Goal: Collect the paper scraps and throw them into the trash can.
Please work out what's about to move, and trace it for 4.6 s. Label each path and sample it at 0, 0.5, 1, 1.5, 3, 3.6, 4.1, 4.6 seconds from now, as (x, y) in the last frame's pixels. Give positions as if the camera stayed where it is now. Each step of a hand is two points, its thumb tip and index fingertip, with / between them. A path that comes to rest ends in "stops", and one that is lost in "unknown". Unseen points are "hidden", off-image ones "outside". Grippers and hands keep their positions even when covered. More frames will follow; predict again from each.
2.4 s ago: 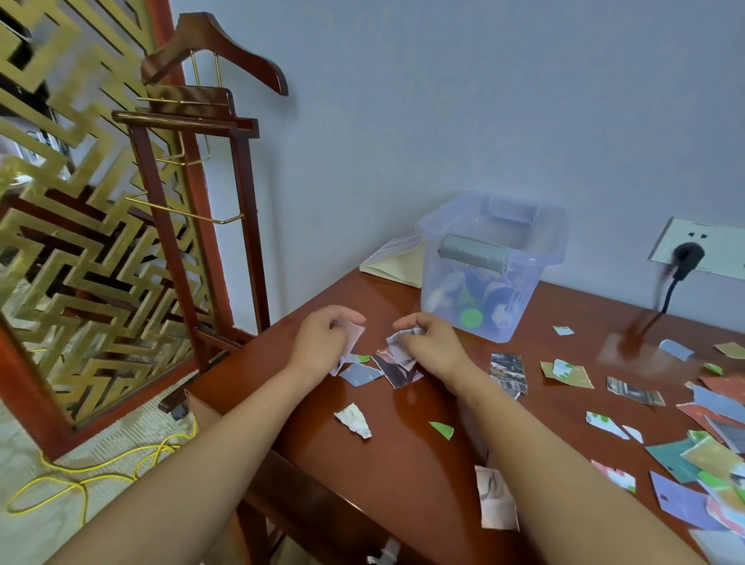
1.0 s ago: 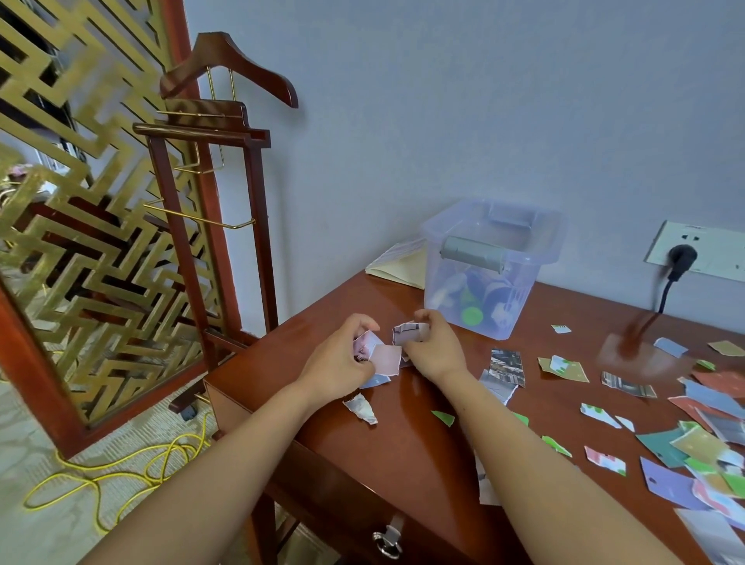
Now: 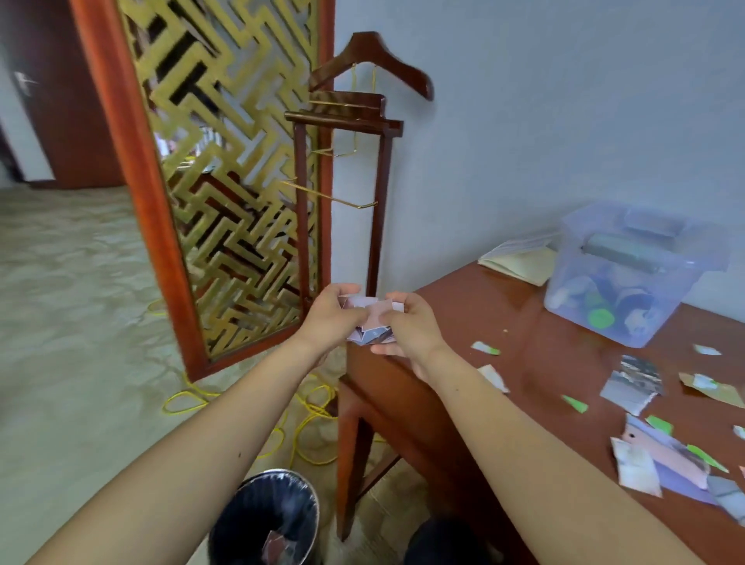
bunch of pale pink paper scraps: (370, 315) (266, 418) (267, 485) (262, 514) hidden hidden hidden hidden
bunch of grey printed paper scraps: (375, 333) (277, 436) (269, 506) hidden hidden hidden hidden hidden
left hand: (359, 316)/(357, 291) (269, 420)/(255, 397) (259, 488)/(258, 477) (269, 436)/(273, 429) (485, 328)/(495, 319) (505, 350)/(497, 346) (503, 339)/(493, 342) (502, 339)/(505, 355)
right hand: (383, 320)/(385, 299) (279, 422)/(278, 411) (281, 485)/(286, 473) (288, 442)/(284, 432) (516, 329)/(508, 318) (501, 326)/(500, 333) (508, 323)/(504, 332) (547, 338)/(536, 335)

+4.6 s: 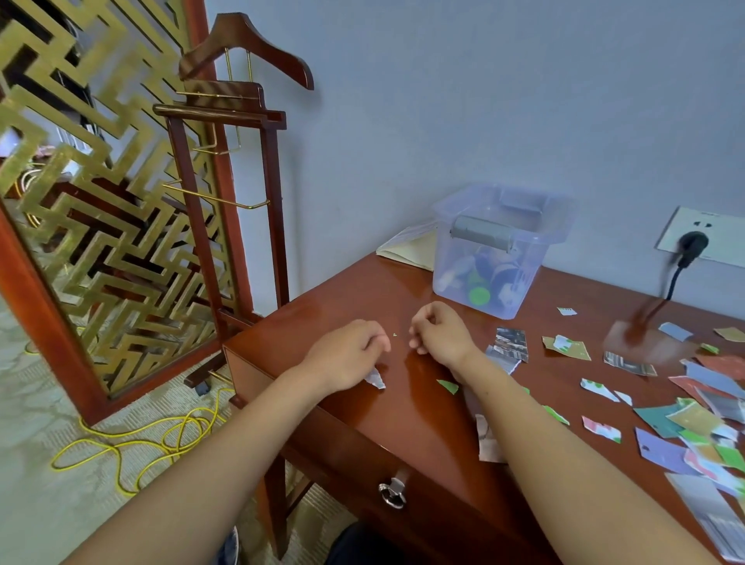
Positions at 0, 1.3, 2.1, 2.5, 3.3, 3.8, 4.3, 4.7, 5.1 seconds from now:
crumpled white paper scrap: (375, 379) (382, 324) hidden hidden (460, 337) hidden hidden hidden hidden
green triangular paper scrap: (448, 386) (418, 340) (407, 324) (409, 322) (472, 323) hidden hidden hidden hidden
black-and-white photo scrap: (511, 344) (511, 344) (511, 344) (511, 344) (511, 344) (511, 344) (512, 335) (519, 338) (530, 333)
left hand: (381, 333)/(387, 348) (388, 303)/(399, 318) (397, 326)/(391, 329) (395, 325)/(390, 334) (469, 308)/(494, 319) (494, 294)/(495, 313) (515, 363)/(493, 340) (516, 372)/(487, 352) (515, 373)/(475, 348)
right hand: (427, 324)/(416, 324) (428, 341)/(423, 347) (422, 325)/(410, 326) (422, 326)/(414, 323) (484, 321)/(477, 323) (532, 322)/(524, 316) (498, 351)/(500, 325) (510, 337)/(520, 322) (530, 326)/(523, 322)

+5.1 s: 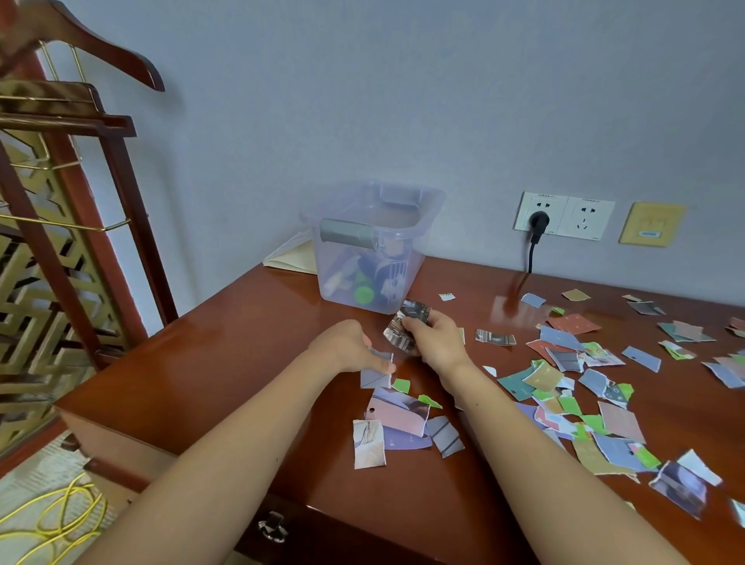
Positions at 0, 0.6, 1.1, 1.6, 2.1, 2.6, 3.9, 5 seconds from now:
black-and-white photo scrap: (405, 326) (392, 347) (373, 368) (355, 391) (356, 394) (349, 384) outside hidden
grey-blue paper scrap: (376, 370) (365, 353) (345, 339) (327, 363) (330, 361) (316, 358) outside outside
white paper scrap with dark lines: (369, 444) (369, 444) (369, 444) (370, 423) (365, 429) (378, 379) outside hidden
pink paper tag scrap: (397, 412) (397, 412) (397, 412) (394, 427) (390, 442) (376, 408) hidden hidden
purple paper scrap: (406, 439) (406, 439) (406, 439) (406, 439) (410, 445) (392, 423) outside hidden
left hand: (398, 367)/(364, 348) (371, 334)/(366, 342) (378, 336)/(371, 345) (360, 359)/(352, 367) (362, 359)/(356, 364) (352, 352)/(343, 366) outside outside
right hand: (406, 318)/(399, 316) (390, 342)/(386, 345) (359, 378)/(381, 375) (364, 461)/(394, 385) (367, 461)/(393, 431) (375, 403)/(371, 390) outside outside

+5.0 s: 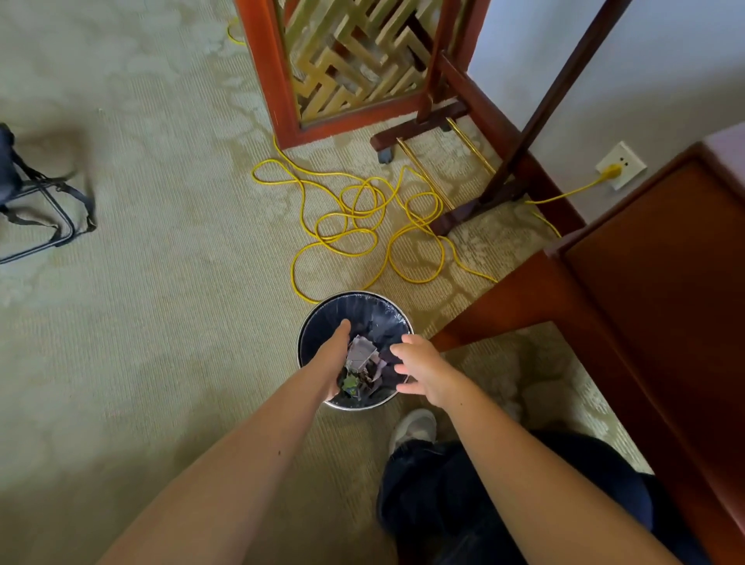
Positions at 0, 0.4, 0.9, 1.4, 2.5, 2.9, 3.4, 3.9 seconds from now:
left hand: (351, 323)/(359, 343) (400, 331)/(407, 335) (590, 297)/(631, 292) unknown
right hand: (395, 347)/(402, 335) (414, 338)/(414, 318) (704, 371)/(678, 303) unknown

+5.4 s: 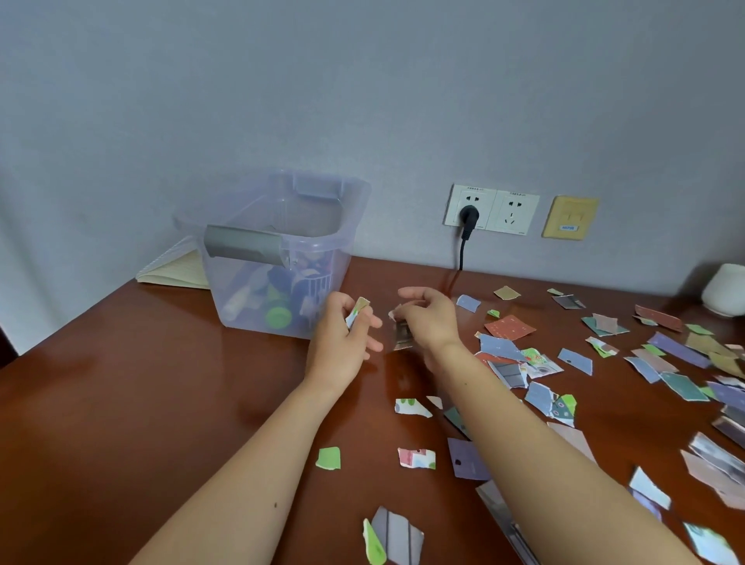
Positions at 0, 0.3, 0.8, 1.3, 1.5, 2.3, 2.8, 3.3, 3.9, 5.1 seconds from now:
tan paper scrap with white-green patch: (357, 311) (370, 324) hidden hidden hidden (360, 365) hidden hidden hidden hidden
dark printed paper strip: (403, 333) (434, 359) (464, 424) (460, 423) (458, 423) (452, 421) (437, 480) hidden hidden (442, 477)
white and green paper scrap: (412, 407) (412, 407) (412, 407) (422, 412) (423, 413) (388, 372) hidden hidden hidden hidden
small green square paper scrap: (329, 458) (329, 458) (329, 458) (329, 458) (329, 458) (329, 458) (329, 458) (332, 457) (354, 446) hidden
pink and white patterned paper scrap: (417, 459) (417, 459) (417, 459) (417, 459) (417, 459) (417, 459) hidden hidden (404, 453) (414, 433)
left hand: (364, 306)/(360, 310) (374, 325)/(372, 325) (400, 371)/(407, 370) (423, 404)/(406, 391) (421, 404)/(407, 401) (385, 377)/(395, 368) (361, 429)/(359, 429) (339, 461)/(323, 460) (372, 440)/(375, 441) (390, 547)/(377, 514)
right hand: (399, 315)/(399, 296) (422, 340)/(418, 320) (437, 386)/(430, 391) (433, 395)/(438, 400) (433, 395)/(434, 402) (426, 386)/(410, 368) (368, 430)/(372, 438) (381, 449)/(371, 453) (404, 459)/(418, 450) (400, 426)/(385, 418)

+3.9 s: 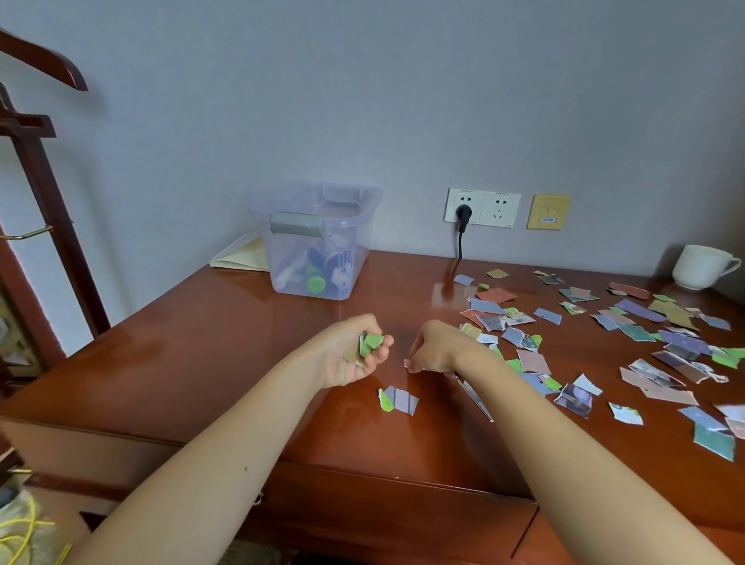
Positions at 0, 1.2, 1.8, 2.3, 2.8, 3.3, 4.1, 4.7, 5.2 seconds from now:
dark printed paper strip: hidden (429, 362) (331, 338) (36, 444) outside hidden hidden hidden hidden
pink and white patterned paper scrap: (407, 363) (412, 341) (331, 317) (143, 454) outside hidden hidden hidden hidden
grey striped paper scrap: (403, 401) (402, 396) (290, 350) outside outside hidden hidden hidden hidden
narrow lime green paper scrap: (385, 401) (388, 407) (288, 366) outside hidden hidden hidden hidden hidden
left hand: (383, 339)/(385, 338) (395, 403)/(387, 385) (293, 362)/(280, 363) outside outside outside outside (156, 316)/(176, 316) (385, 306)/(397, 307)
right hand: (407, 364)/(417, 363) (402, 335)/(392, 332) (312, 311)/(311, 301) outside outside outside outside (201, 322)/(185, 312) (405, 324)/(398, 314)

